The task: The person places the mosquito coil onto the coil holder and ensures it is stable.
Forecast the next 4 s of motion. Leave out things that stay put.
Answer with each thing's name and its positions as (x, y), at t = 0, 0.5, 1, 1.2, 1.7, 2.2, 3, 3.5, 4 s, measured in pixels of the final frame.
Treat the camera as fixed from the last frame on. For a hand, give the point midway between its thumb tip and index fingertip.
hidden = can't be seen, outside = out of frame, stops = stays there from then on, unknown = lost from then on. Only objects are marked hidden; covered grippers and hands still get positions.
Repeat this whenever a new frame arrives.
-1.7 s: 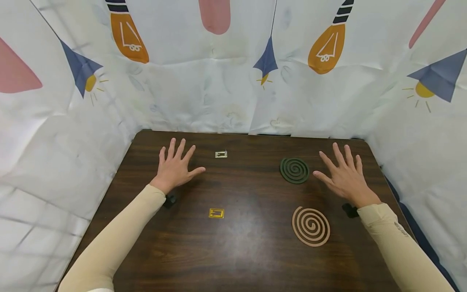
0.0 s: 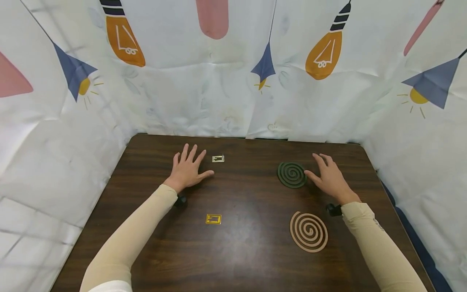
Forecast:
left hand: (200, 161) (204, 163) (208, 167) (209, 169) stops
right hand: (305, 163) (302, 165) (301, 168) (301, 170) (298, 171) stops

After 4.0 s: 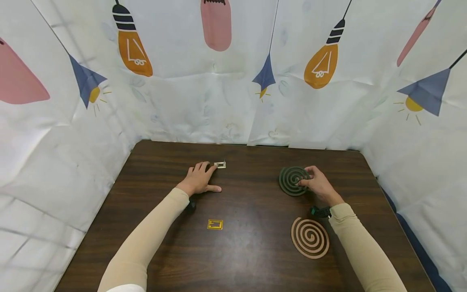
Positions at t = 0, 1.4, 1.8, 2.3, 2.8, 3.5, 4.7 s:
dark green mosquito coil: (294, 181) (291, 179) (289, 176) (285, 174) (282, 172) (277, 170) (270, 165)
right hand: (296, 177) (290, 174) (287, 172) (284, 169) (281, 167) (276, 166) (269, 161)

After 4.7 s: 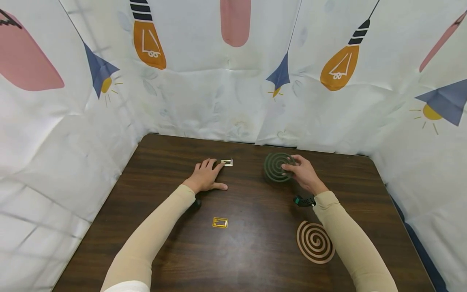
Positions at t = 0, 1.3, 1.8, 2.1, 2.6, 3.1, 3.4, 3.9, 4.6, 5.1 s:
dark green mosquito coil: (279, 166) (269, 161) (263, 160) (260, 159) (254, 159) (249, 160) (246, 159) (241, 159) (235, 161) (233, 162)
right hand: (278, 162) (268, 156) (262, 156) (259, 155) (253, 155) (248, 155) (244, 155) (239, 154) (233, 156) (231, 158)

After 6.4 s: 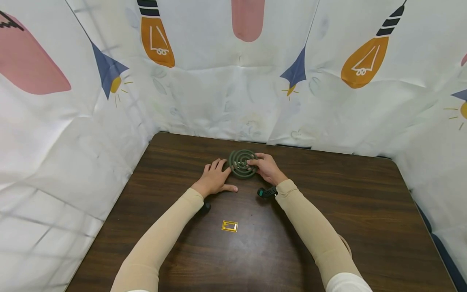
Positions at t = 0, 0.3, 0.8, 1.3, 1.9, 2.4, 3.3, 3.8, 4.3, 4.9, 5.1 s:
right hand: (241, 159) (241, 159) (240, 160) (241, 160) (246, 156) (250, 159) (267, 160) (274, 160) (279, 162) (290, 170) (294, 173)

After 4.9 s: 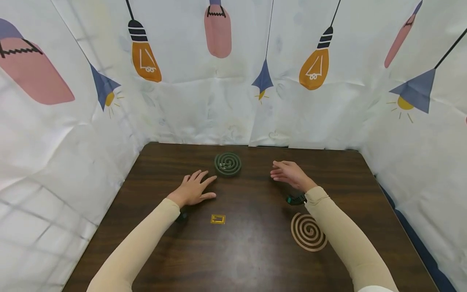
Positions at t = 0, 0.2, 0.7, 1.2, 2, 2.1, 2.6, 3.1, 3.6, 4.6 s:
left hand: (208, 187) (207, 190) (203, 198) (202, 209) (204, 223) (204, 225) (204, 227) unknown
right hand: (267, 164) (270, 167) (277, 176) (292, 183) (309, 204) (310, 206) (308, 220) (309, 227) (311, 228) (309, 223)

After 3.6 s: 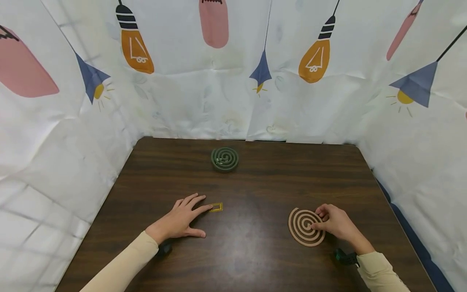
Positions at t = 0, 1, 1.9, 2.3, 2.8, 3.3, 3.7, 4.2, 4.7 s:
tan mosquito coil: (307, 226) (307, 222) (302, 211) (296, 206) (291, 204) (285, 202) (280, 200) (270, 198) (262, 198)
right hand: (308, 224) (307, 219) (301, 211) (295, 206) (289, 203) (283, 201) (278, 199) (268, 195) (259, 195)

